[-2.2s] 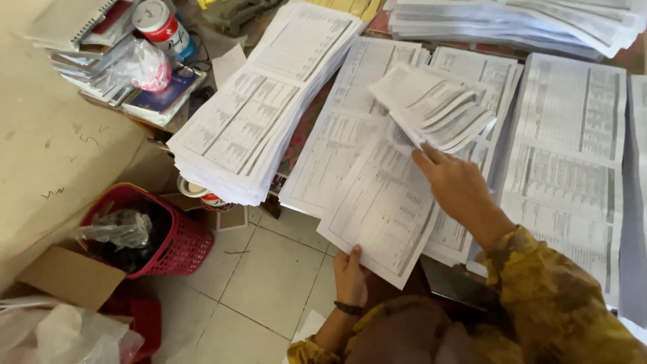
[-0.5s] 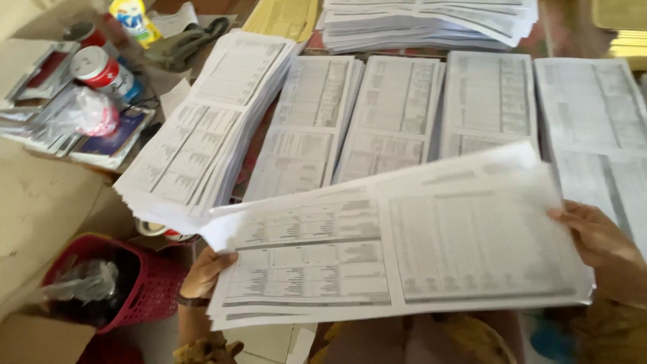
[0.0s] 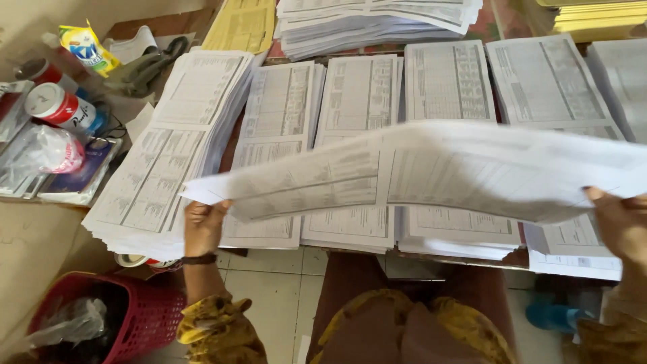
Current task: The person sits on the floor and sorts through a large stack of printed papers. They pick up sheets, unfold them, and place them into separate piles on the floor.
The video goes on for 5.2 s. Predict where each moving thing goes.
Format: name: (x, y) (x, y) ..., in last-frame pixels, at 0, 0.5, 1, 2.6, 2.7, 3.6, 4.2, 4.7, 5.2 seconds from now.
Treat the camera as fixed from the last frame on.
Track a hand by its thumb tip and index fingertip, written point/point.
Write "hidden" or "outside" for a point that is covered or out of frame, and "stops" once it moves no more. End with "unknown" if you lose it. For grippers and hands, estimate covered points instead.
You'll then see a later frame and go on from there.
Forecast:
set of long printed sheets: (394, 170) (375, 198) (373, 216) (322, 170) (281, 137) (180, 127) stops
set of long printed sheets: hidden hidden hidden hidden hidden hidden outside outside (578, 140)
left hand: (230, 201)/(228, 186) (242, 198)/(244, 187) (255, 209)/(248, 217) (185, 239)/(186, 230) (158, 245)/(158, 231) (151, 219)/(147, 218) (272, 177)/(279, 173) (569, 281)/(583, 229) (552, 245)/(561, 206)
right hand: (582, 191)/(584, 170) (519, 204)/(522, 187) (504, 205)/(507, 186) unknown

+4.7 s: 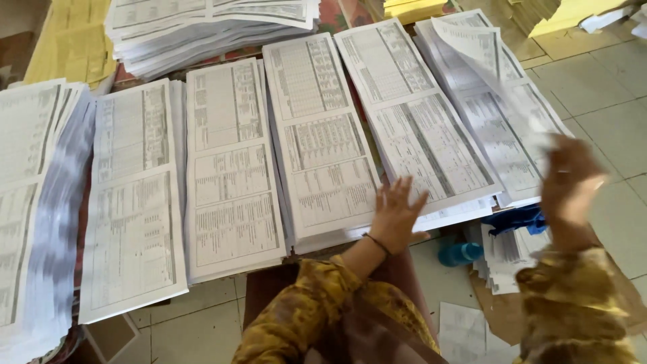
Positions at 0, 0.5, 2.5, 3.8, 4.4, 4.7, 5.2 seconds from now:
set of long printed sheets: (500, 86) (415, 113) (242, 69) (133, 221) (240, 228) (235, 180) (242, 212)
left hand: (429, 237)/(426, 191) (402, 214)/(397, 180) (122, 279)/(120, 265) outside/(72, 339) (55, 331)/(73, 306) (13, 290)/(5, 282) (71, 267)/(71, 251)
right hand: (555, 139)/(548, 137) (458, 183)/(454, 168) (252, 88)/(234, 69) (260, 201)/(258, 196) (363, 172)/(369, 171) (401, 154)/(407, 159) (363, 175)/(370, 172)

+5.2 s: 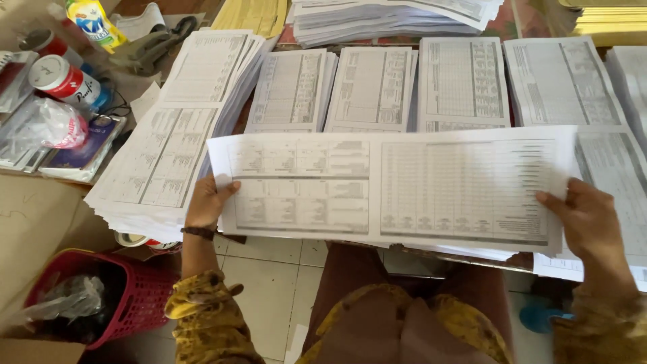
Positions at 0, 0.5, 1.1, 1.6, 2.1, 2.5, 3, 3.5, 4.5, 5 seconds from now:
set of long printed sheets: (382, 188) (370, 212) (377, 201) (388, 161) (337, 148) (164, 92) (182, 110) (188, 109) stops
set of long printed sheets: hidden hidden hidden hidden hidden hidden hidden outside (605, 150) (529, 119)
left hand: (240, 184)/(241, 171) (259, 204)/(255, 199) (237, 191)/(243, 184) (247, 185)/(249, 173) (188, 205)/(191, 194) (118, 207)/(113, 199) (134, 206)/(126, 212) (238, 214)/(225, 194) (559, 244)/(568, 230) (441, 230)/(441, 230)
right hand: (538, 193)/(542, 193) (503, 212)/(512, 191) (539, 199)/(536, 183) unknown

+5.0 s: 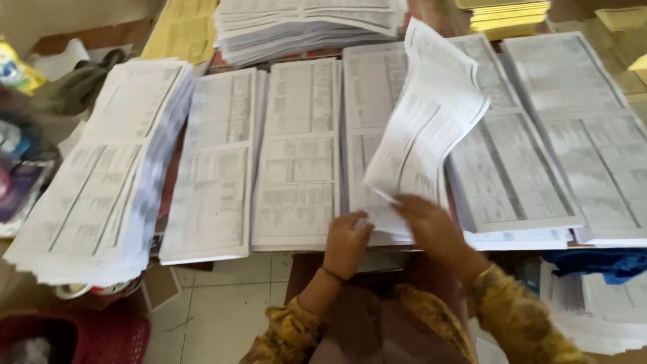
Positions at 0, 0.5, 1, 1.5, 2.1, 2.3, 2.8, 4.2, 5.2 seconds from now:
set of long printed sheets: (430, 116) (399, 110) (323, 152) (329, 86) (226, 179) (221, 176) (229, 182) (345, 163) (326, 208)
left hand: (371, 229)/(371, 229) (297, 249)/(278, 218) (279, 248)/(251, 217) (183, 235)/(185, 227) (202, 303)/(156, 301) (202, 289)/(203, 275) (209, 289)/(202, 272) (205, 203)/(210, 195) (200, 207)/(202, 208)
right hand: (410, 222)/(400, 210) (443, 143)/(411, 112) (313, 224)/(315, 228) (330, 91)/(315, 75) (219, 267)/(206, 268) (212, 273)/(190, 266) (270, 253)/(255, 230) (484, 200)/(487, 195) (446, 187)/(447, 173)

